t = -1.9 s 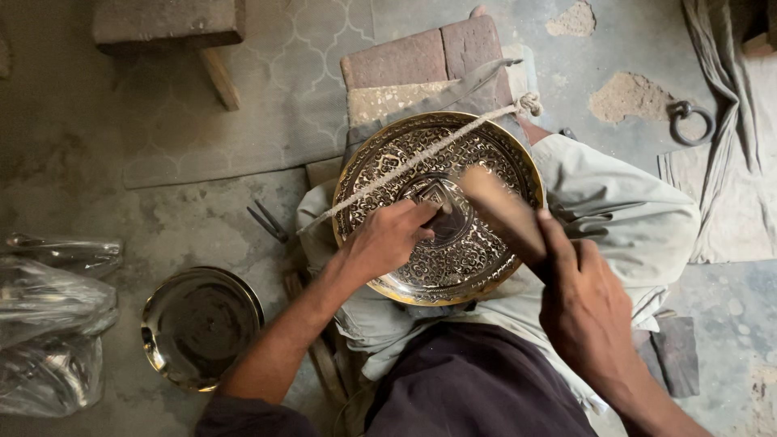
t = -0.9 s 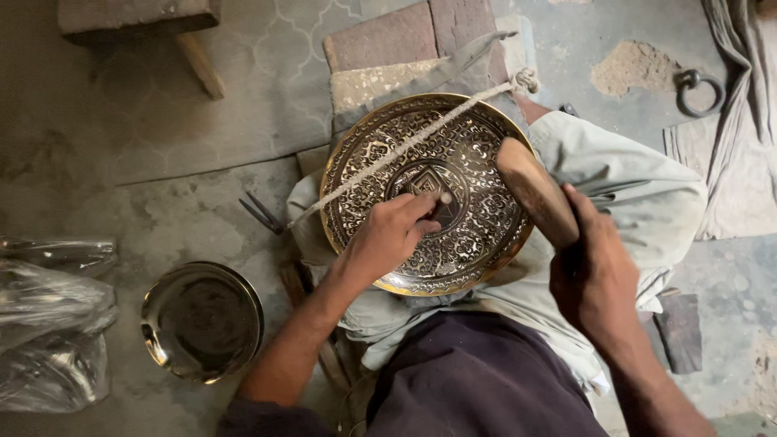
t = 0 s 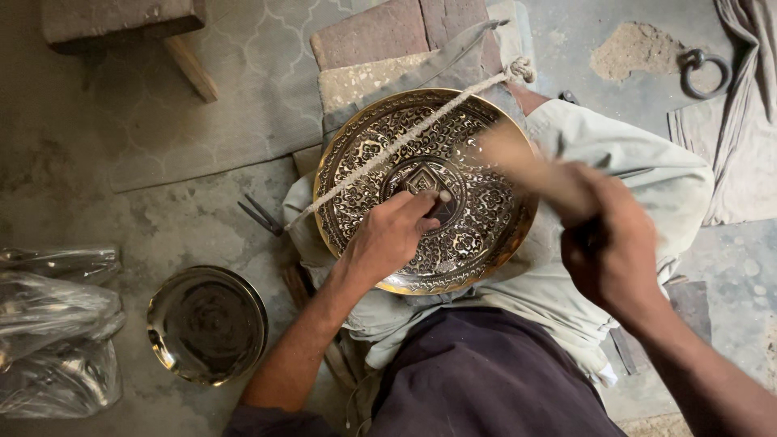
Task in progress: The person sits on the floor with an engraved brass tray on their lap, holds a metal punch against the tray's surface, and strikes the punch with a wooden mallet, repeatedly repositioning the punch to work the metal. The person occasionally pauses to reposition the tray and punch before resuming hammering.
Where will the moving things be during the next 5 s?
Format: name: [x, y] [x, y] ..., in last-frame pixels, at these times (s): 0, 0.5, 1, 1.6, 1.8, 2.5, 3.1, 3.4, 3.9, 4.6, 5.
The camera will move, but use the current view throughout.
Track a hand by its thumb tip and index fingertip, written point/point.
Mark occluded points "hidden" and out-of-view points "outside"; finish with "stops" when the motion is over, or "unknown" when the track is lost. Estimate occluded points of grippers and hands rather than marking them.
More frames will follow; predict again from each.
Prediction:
wooden mallet stick: [559, 185] [580, 195] [583, 198] [597, 215] [597, 212] [562, 218] [587, 218] [562, 209] [545, 186] [547, 183] [555, 177]
metal punch: [438, 200] [441, 200] [443, 201] [442, 199] [441, 205] [438, 199] [461, 202] [461, 201] [400, 214] [406, 212] [409, 217]
left hand: [435, 221]/[441, 195] [431, 221]/[439, 194] [432, 220]/[439, 196] [435, 220]/[445, 190] [433, 225]/[438, 196] [432, 219]/[440, 196] [434, 216]/[455, 196] [434, 216]/[452, 198] [422, 215]/[406, 205] [425, 215]/[410, 208] [430, 214]/[412, 217]
right hand: [573, 226]/[570, 170] [571, 220]/[577, 171] [577, 229]/[582, 178] [581, 251]/[600, 204] [590, 243]/[609, 206] [575, 244]/[573, 195] [579, 249]/[580, 209] [564, 248]/[576, 207] [526, 181]/[502, 155] [540, 177]/[511, 148] [559, 170]/[537, 139]

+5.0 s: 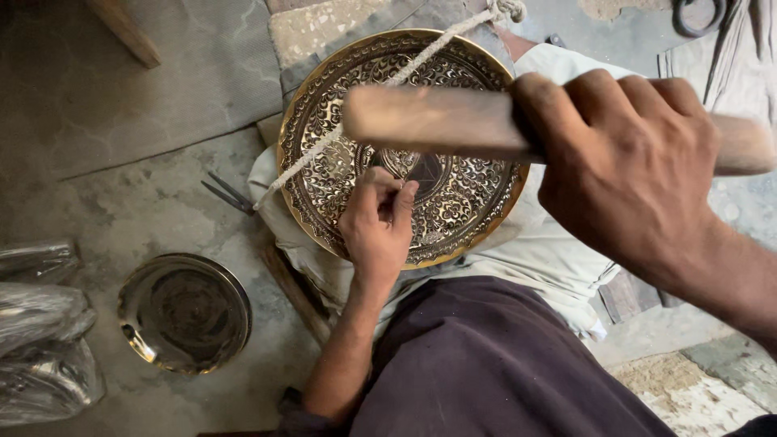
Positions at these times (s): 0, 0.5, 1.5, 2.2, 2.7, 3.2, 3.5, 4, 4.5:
wooden mallet stick: [552, 130] [532, 139] [562, 187] [463, 140] [482, 135] [547, 139] [530, 145] [568, 173] [605, 161]
metal punch: [391, 186] [398, 181] [433, 169] [405, 180] [386, 186] [383, 192] [397, 186] [421, 176] [448, 165]
left hand: [413, 181]/[395, 186] [418, 187]/[402, 175] [425, 182]/[432, 168] [409, 191]/[393, 184] [409, 188]/[396, 192] [409, 189]/[397, 190] [409, 194]/[391, 190] [410, 192]/[398, 174] [443, 188]/[451, 154]
right hand: [556, 122]/[532, 86] [559, 137]/[520, 107] [578, 201]/[579, 155] [508, 140]/[480, 85] [503, 146]/[474, 92] [505, 130]/[490, 97] [506, 147]/[492, 111] [553, 179]/[528, 135] [579, 199]/[610, 159]

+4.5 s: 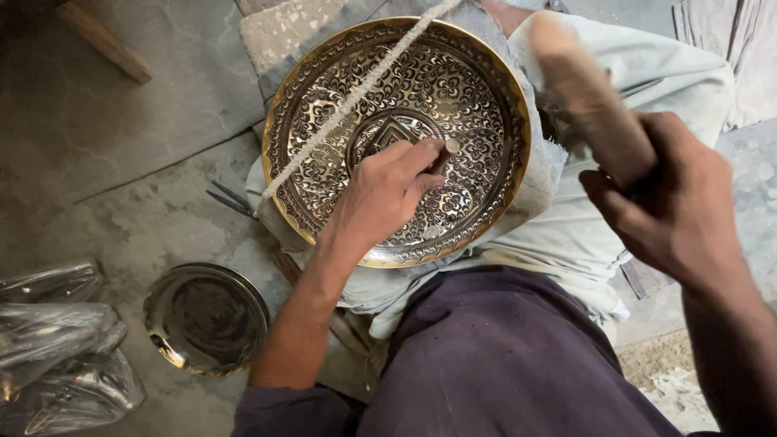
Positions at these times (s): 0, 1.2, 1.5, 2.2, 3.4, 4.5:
wooden mallet stick: [613, 134] [560, 153] [586, 145] [678, 155] [480, 88] [690, 130]
metal punch: [444, 154] [446, 159] [450, 159] [315, 220] [378, 166] [226, 257]
left hand: [442, 178]/[446, 143] [438, 184]/[446, 152] [434, 182]/[447, 150] [350, 219]/[324, 205] [404, 167]/[387, 164] [241, 242]/[217, 245]
right hand: [587, 177]/[619, 131] [572, 187]/[587, 140] [564, 188]/[575, 148] [637, 196]/[672, 179] [529, 108]/[520, 71] [644, 168]/[667, 142]

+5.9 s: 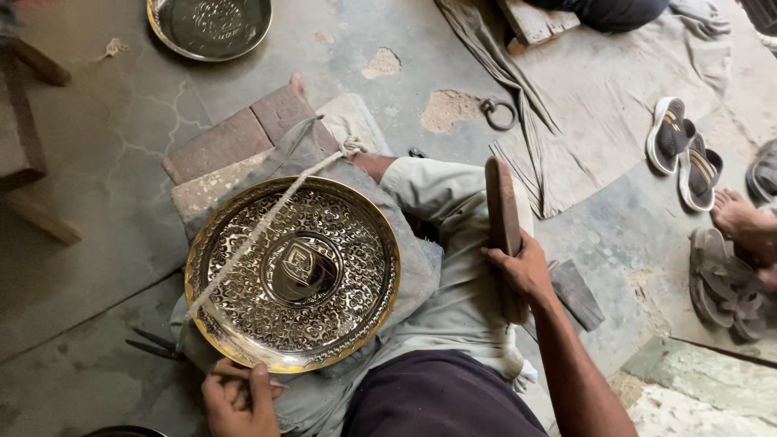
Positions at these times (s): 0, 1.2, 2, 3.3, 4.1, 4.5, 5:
wooden mallet stick: [506, 239] [488, 209] [519, 207] [518, 217] [520, 220] [419, 197] [352, 227]
metal punch: [243, 374] [250, 341] [204, 385] [229, 418] [289, 274] [290, 278] [306, 288]
engraved brass tray: [293, 274] [318, 258] [308, 249] stops
left hand: [260, 368]/[234, 359] [275, 333]/[248, 323] [225, 366]/[192, 371] [242, 408]/[244, 400] [309, 270]/[296, 269] [310, 267]/[301, 272] [317, 276]/[307, 276]
right hand: [483, 248]/[493, 230] [470, 233]/[476, 218] [499, 223]/[508, 217] [495, 234]/[501, 220] [499, 246]/[509, 225] [450, 209]/[427, 174] [356, 225]/[312, 196]

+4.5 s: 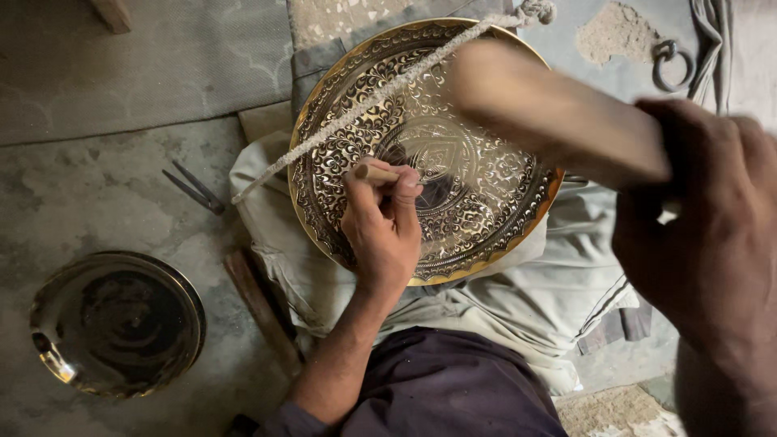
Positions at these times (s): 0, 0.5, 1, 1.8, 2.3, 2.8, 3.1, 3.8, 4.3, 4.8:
wooden mallet stick: [613, 140] [551, 150] [515, 154] [612, 139] [697, 206] [689, 217] [663, 181] [616, 185] [626, 136] [561, 156]
metal punch: [381, 176] [388, 194] [403, 182] [434, 159] [436, 128] [492, 157] [489, 165] [488, 164] [445, 153] [365, 178]
left hand: [412, 173]/[395, 174] [407, 185]/[393, 180] [408, 181]/[399, 176] [449, 173]/[438, 154] [457, 156]/[454, 120] [458, 163]/[500, 139] [456, 161]/[497, 156] [450, 165]/[495, 152] [446, 167]/[450, 135] [400, 179]/[371, 160]
right hand: [645, 173]/[660, 112] [551, 149]/[519, 77] [577, 157]/[530, 91] [644, 160]/[637, 115] [652, 240]/[661, 216] [619, 251]/[643, 221] [607, 228]/[646, 198] [624, 215]/[640, 180] [637, 189]/[628, 155] [640, 193]/[622, 123]

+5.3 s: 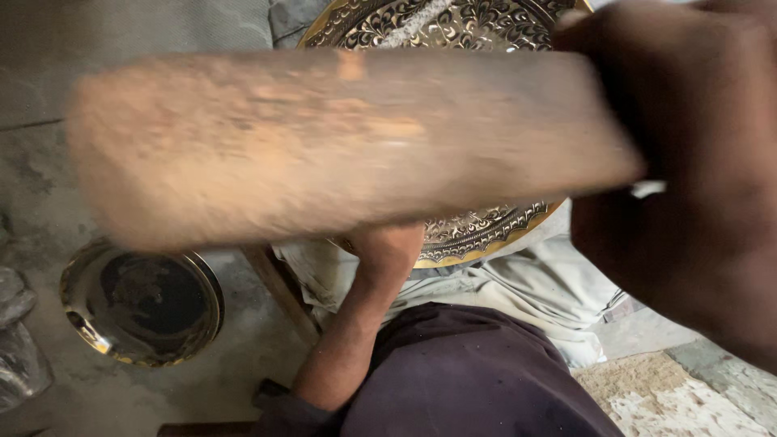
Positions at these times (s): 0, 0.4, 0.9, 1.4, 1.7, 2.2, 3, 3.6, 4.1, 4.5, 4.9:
wooden mallet stick: [461, 134] [566, 94] [654, 153] [691, 206] [639, 182] [602, 110] [537, 104] [700, 115] [652, 146] [597, 95] [502, 131]
metal punch: [382, 146] [396, 145] [495, 135] [498, 129] [503, 147] [445, 129] [382, 162] [484, 115] [512, 132] [440, 124] hidden
left hand: [405, 181]/[400, 181] [424, 142]/[408, 129] [456, 131]/[495, 124] [465, 137]/[496, 113] [465, 134]/[502, 130] [449, 137]/[452, 111] [411, 153]/[393, 138] [471, 134]/[496, 88] [472, 128]/[514, 118] [456, 134]/[450, 114] [414, 160]/[401, 147]
right hand: [597, 144]/[563, 54] [635, 130]/[613, 51] [640, 202]/[699, 153] [642, 240]/[690, 212] [629, 210]/[677, 184] [651, 133]/[650, 93] [612, 102]/[574, 44] [652, 135]/[650, 84] [677, 172]/[685, 142] [680, 128]/[668, 70] [605, 132]/[589, 48]

